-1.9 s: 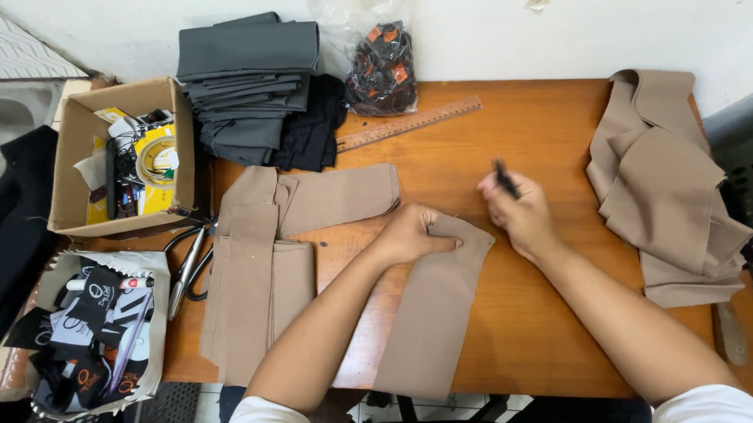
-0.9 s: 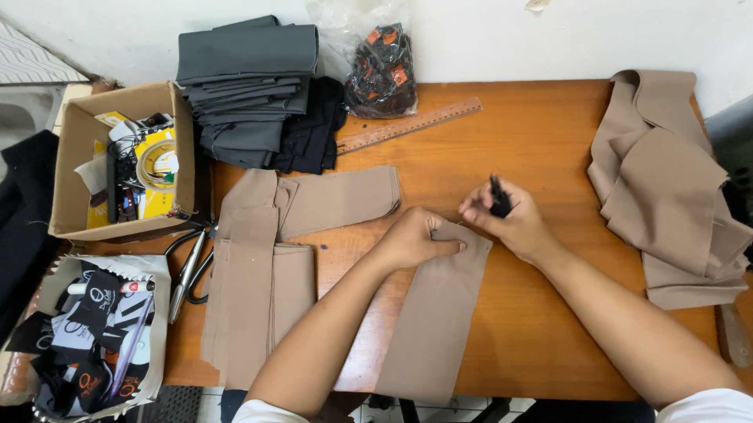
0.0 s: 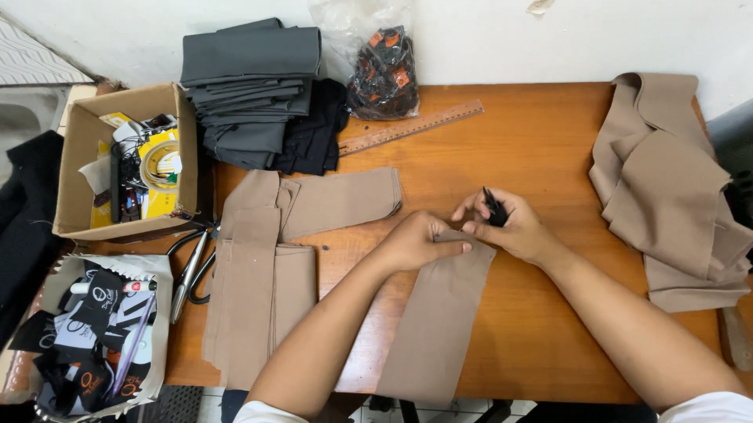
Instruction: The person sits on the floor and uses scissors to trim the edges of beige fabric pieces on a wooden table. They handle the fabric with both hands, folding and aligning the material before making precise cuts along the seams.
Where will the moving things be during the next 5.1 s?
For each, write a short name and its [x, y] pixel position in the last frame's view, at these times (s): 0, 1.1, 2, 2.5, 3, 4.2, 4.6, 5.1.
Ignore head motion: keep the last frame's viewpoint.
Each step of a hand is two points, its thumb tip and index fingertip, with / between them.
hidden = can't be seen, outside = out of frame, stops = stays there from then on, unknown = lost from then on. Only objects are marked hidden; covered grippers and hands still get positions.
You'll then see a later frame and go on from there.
black thread snips: [494, 209] [473, 228] [473, 229] [468, 232] [467, 236] [460, 236] stops
left hand: [462, 248]/[454, 254] [462, 240]/[465, 247] [465, 241]/[469, 240] [459, 243]/[462, 243] [464, 248]/[449, 260] stops
right hand: [457, 227]/[485, 220] [472, 216]/[455, 234] [472, 212]/[487, 243] [469, 217]/[493, 247] [466, 219]/[490, 250] [465, 217]/[483, 250] [466, 218]/[479, 251] [465, 218]/[473, 249]

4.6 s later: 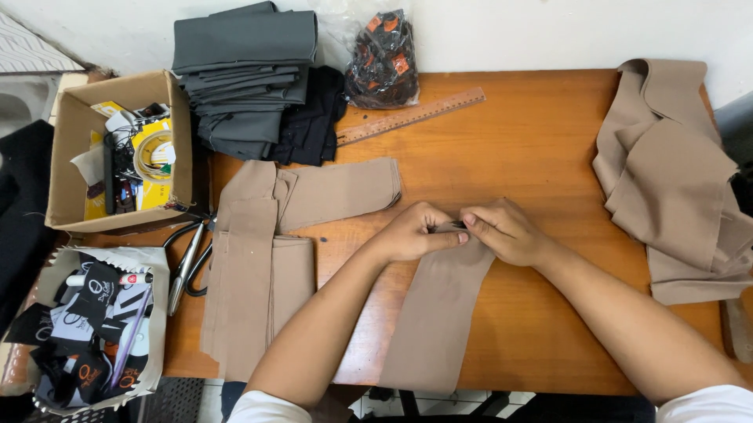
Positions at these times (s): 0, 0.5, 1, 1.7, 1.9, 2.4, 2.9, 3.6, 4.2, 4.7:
beige fabric strip: [437, 303] [436, 303] [436, 303] [436, 302] [437, 302] [439, 304] [438, 304] [440, 302] [431, 285] [433, 278]
black thread snips: [458, 226] [457, 225] [458, 223] [459, 222] [467, 221] [492, 211] [490, 211] [534, 170] [506, 189] [518, 177]
left hand: [465, 239]/[444, 252] [465, 238]/[444, 251] [464, 237]/[447, 250] [464, 238]/[446, 251] [469, 238]/[455, 252] [464, 237]/[446, 249] [469, 241]/[438, 251] [462, 240]/[447, 251] [443, 183]/[448, 191] [460, 206]/[451, 189]
right hand: [467, 208]/[479, 241] [466, 208]/[474, 240] [467, 207]/[472, 237] [467, 206]/[474, 237] [469, 202]/[481, 235] [464, 227]/[460, 212] [456, 220]/[456, 214] [512, 161]/[504, 171] [466, 203]/[475, 185] [485, 184]/[488, 179]

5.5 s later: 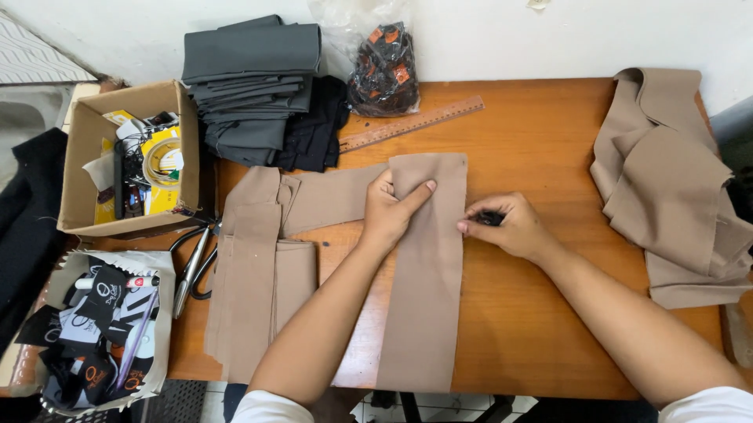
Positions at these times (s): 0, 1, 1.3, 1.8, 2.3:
black thread snips: [489, 217] [499, 198] [496, 198] [502, 190] [508, 182]
left hand: [434, 184]/[422, 179] [430, 196]/[422, 184] [464, 210]/[443, 185] [471, 203]/[455, 185] [472, 199]/[458, 182]
right hand: [458, 228]/[464, 220] [471, 204]/[473, 202] [470, 202]/[471, 199] [474, 194]/[475, 192] [482, 186]/[481, 183]

